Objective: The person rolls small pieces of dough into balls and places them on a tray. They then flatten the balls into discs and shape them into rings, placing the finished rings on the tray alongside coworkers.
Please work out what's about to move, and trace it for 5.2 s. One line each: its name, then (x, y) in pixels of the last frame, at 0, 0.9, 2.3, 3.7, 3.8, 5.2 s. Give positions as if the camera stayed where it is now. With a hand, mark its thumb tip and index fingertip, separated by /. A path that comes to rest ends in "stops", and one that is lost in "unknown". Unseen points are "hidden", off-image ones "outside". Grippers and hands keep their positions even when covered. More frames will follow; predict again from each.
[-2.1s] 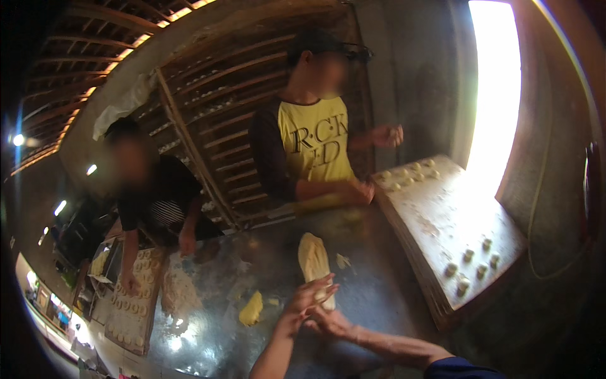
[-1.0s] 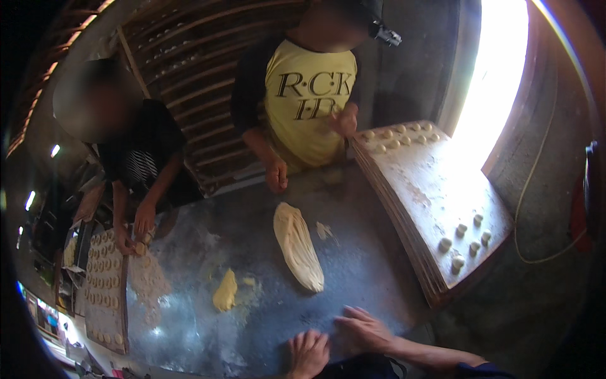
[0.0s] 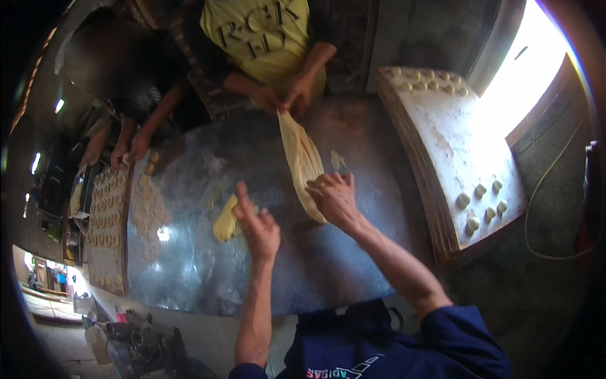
small dough ball: hidden hidden (296, 263) (303, 242) (303, 243) (295, 280)
left hand: (265, 218)/(244, 193) (327, 279)/(328, 278) (329, 230)/(328, 220) (309, 248)/(306, 239) (314, 245)/(309, 234) (315, 275)/(318, 274)
right hand: (316, 208)/(313, 199) (359, 259)/(352, 243) (336, 257)/(341, 243) (360, 238)/(366, 244) (353, 238)/(359, 244) (358, 242)/(354, 225)

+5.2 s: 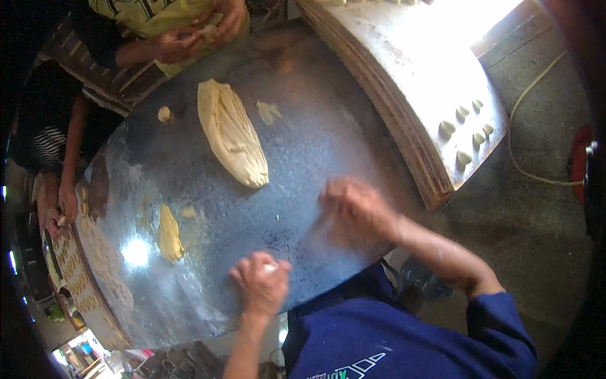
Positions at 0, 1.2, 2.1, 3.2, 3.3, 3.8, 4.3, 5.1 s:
large pale dough lump: (231, 133) (231, 133) (231, 136) (241, 141) stops
small dough ball: (270, 269) (477, 103) stops
small dough ball: hidden hidden (272, 208) (299, 291) hidden hidden hidden (259, 253)
left hand: (289, 259)/(292, 257) (507, 99)/(495, 79) (272, 192)/(286, 199) (310, 275)/(307, 270) (304, 260)/(296, 249) (303, 263)/(302, 254) (285, 250)/(283, 242) (226, 246)/(227, 226)
right hand: (326, 204)/(314, 187) (519, 151)/(527, 150) (322, 201)/(336, 180) (366, 246)/(353, 230) (357, 234)/(341, 217) (347, 229)/(332, 217) (323, 202)/(313, 186) (360, 182)/(360, 161)

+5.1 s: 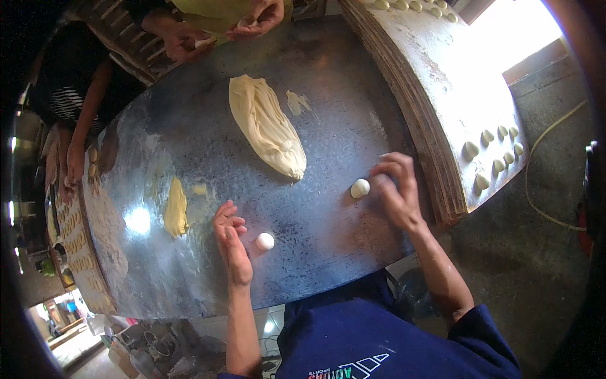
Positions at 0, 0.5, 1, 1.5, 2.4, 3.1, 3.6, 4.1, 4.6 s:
large pale dough lump: (266, 127) (266, 127) (266, 127) (266, 127) (266, 127) (266, 127) (266, 127) (269, 131) (255, 137)
small dough ball: (265, 242) hidden hidden hidden (542, 116) (526, 126) (514, 134) stops
small dough ball: (360, 189) hidden hidden hidden (542, 152) (532, 152) (523, 152) stops
small dough ball: hidden hidden hidden hidden hidden hidden hidden (306, 205) (300, 238)
left hand: (233, 230)/(237, 210) (294, 240)/(294, 234) (283, 236)/(285, 233) (277, 239)/(282, 234) (542, 126)/(541, 114) (338, 243)/(330, 243) (207, 281)/(200, 277) (299, 182)/(313, 193) (182, 286)/(210, 281)
right hand: (377, 187)/(381, 167) (346, 235)/(341, 221) (344, 202)/(333, 183) (350, 189)/(347, 166) (548, 148)/(560, 154) (348, 208)/(349, 172) (267, 193)/(269, 162) (330, 188)/(348, 176) (253, 243)/(236, 225)

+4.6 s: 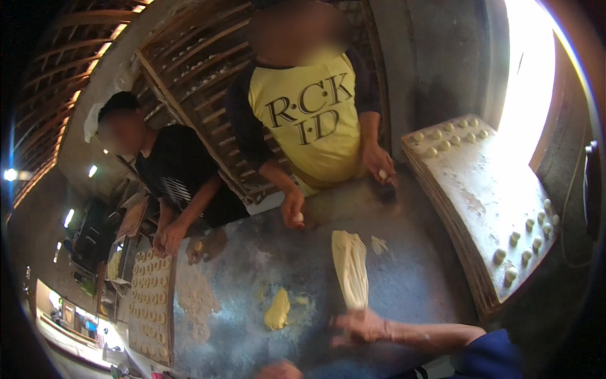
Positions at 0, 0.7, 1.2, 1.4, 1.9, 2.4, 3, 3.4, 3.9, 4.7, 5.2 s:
large pale dough lump: (350, 269) (355, 265) (355, 265) (355, 265) (355, 265) (355, 265) (355, 265) (355, 265) (355, 265) (355, 265) (355, 257)
small dough ball: (375, 339) (358, 369) hidden hidden hidden hidden hidden hidden hidden (484, 219) (484, 219)
small dough ball: hidden (424, 345) hidden hidden hidden hidden hidden hidden hidden (499, 209) (499, 209)
left hand: (278, 357)/(300, 359) (374, 360)/(375, 351) (369, 344)/(365, 339) (363, 344)/(361, 340) (355, 271)/(350, 268) (361, 333)/(358, 329) (357, 339)/(355, 333) (359, 335)/(359, 334) (334, 337)/(329, 329) (472, 272)/(460, 249) (348, 296)/(365, 287)
right hand: (337, 340)/(328, 326) (412, 352)/(411, 333) (407, 318)/(404, 299) (400, 319)/(394, 302) (405, 311)/(407, 307) (404, 327)/(402, 315) (395, 318)/(391, 308) (392, 319)/(389, 307) (384, 309)/(386, 294) (520, 212)/(530, 199) (360, 311)/(365, 302)

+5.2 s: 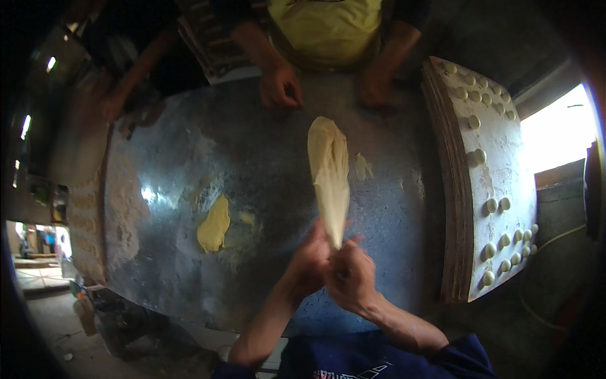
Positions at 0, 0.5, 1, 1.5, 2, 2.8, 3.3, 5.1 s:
small dough ball: hidden hidden (323, 189) hidden hidden (304, 279) (304, 279) (288, 298)
small dough ball: hidden hidden hidden hidden hidden (381, 250) (314, 312) hidden
left hand: (311, 229)/(333, 219) (281, 287)/(282, 294) (333, 198)/(331, 170) (324, 299)/(326, 291) (310, 287)/(315, 278) (308, 282)/(282, 254) (304, 306)/(301, 293) (302, 283)/(303, 282)
right hand: (322, 255)/(332, 246) (283, 291)/(282, 272) (314, 359)/(321, 332) (356, 299)/(356, 279) (372, 261)/(371, 243) (391, 254)/(410, 245) (319, 322)/(321, 312) (354, 273)/(346, 260)

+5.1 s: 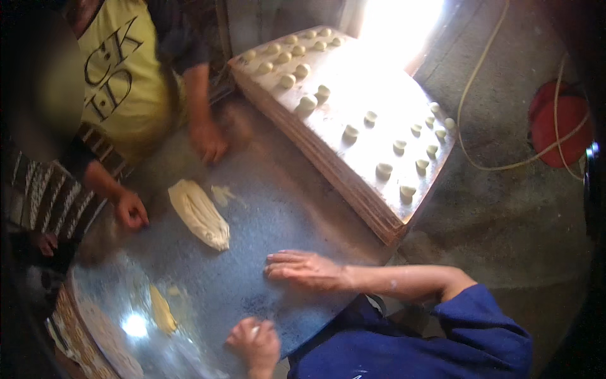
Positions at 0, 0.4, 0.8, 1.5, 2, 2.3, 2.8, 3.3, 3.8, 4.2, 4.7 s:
large pale dough lump: (199, 214) (199, 214) (199, 214) (199, 214) (212, 213) (200, 224) (205, 216) stops
small dough ball: (256, 331) (225, 323) (322, 177) (391, 104) stops
small dough ball: hidden hidden (385, 132) (405, 95) stops
small dough ball: hidden hidden hidden hidden hidden (236, 330) (262, 261) hidden hidden hidden hidden
small dough ball: hidden hidden hidden hidden hidden (235, 302) (293, 276) hidden hidden hidden hidden
left hand: (254, 312)/(255, 310) (238, 319)/(226, 312) (336, 181)/(327, 161) (243, 297)/(234, 296) (242, 243)/(254, 249) (220, 328)/(231, 327) (253, 270)/(255, 256) (270, 323)/(264, 317) (266, 317)/(261, 314) (240, 314)/(238, 307) (239, 277)/(215, 266)
right hand: (280, 277)/(260, 271) (274, 266)/(258, 252) (375, 137)/(396, 111) (251, 252)/(247, 233) (251, 243)/(251, 233) (234, 303)/(225, 285) (304, 318)/(297, 294) (307, 286)/(290, 277) (280, 282)/(264, 270) (267, 261)/(256, 250) (245, 253)/(257, 257)

